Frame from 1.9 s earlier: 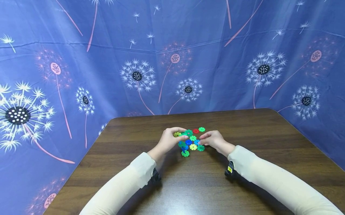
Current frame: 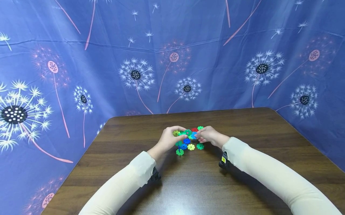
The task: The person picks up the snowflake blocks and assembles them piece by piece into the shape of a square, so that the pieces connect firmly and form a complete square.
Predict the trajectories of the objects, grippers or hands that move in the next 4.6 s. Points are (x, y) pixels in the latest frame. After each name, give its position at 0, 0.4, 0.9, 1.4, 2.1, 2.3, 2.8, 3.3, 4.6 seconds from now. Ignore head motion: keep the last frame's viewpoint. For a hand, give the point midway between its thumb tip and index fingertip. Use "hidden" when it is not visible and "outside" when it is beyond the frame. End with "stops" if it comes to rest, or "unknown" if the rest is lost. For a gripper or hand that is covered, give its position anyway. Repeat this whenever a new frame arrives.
dark green snowflake block: (201, 146) (201, 146) (201, 146) (201, 146) (201, 146) (200, 146) (201, 148) (202, 143) (202, 133)
right hand: (199, 137) (200, 134) (199, 134) (198, 136) (202, 142) (202, 146) (203, 147) (205, 143) (205, 133)

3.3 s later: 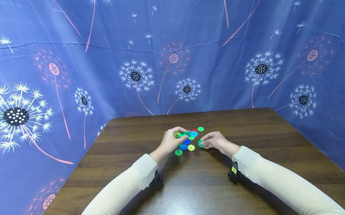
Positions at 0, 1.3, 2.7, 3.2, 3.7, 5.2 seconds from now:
multicolored snowflake block assembly: (181, 141) (182, 141) (180, 140) (179, 140) (179, 140) (188, 146)
light blue snowflake block: (194, 134) (194, 134) (190, 134) (186, 133) (185, 133) hidden
dark green snowflake block: (202, 143) (201, 134) (195, 132) (191, 133) (190, 132) (183, 136)
yellow snowflake block: (191, 148) (191, 148) (191, 148) (191, 148) (190, 147) (192, 136)
right hand: (205, 144) (205, 133) (199, 134) (197, 137) (194, 146) (195, 135)

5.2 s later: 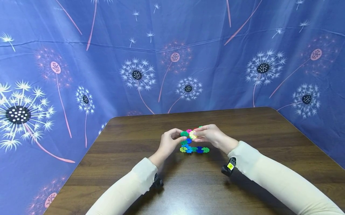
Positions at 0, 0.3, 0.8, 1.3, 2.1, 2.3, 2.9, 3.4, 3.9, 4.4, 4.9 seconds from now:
right hand: (197, 134) (195, 134) (193, 135) (195, 132) (206, 122) (207, 124) (205, 128) (209, 128) (207, 126) (205, 126) (202, 131)

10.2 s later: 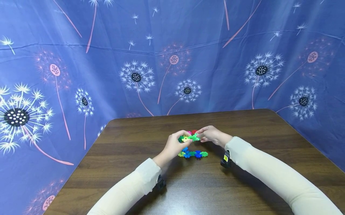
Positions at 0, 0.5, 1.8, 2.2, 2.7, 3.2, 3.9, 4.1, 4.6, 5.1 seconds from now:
right hand: (200, 136) (202, 135) (201, 138) (200, 138) (201, 137) (202, 132) (199, 128) (199, 129) (197, 131) (201, 134)

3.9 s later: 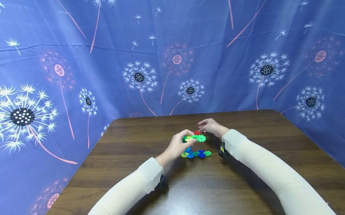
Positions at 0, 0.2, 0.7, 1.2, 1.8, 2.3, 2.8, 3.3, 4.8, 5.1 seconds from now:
red snowflake block: (197, 133) (197, 133) (196, 132) (201, 131) (205, 130) (208, 134) (207, 136) (208, 135) (207, 136) (205, 134)
right hand: (202, 128) (202, 129) (200, 131) (204, 134) (208, 132) (211, 136) (210, 138) (210, 137) (210, 139) (208, 137)

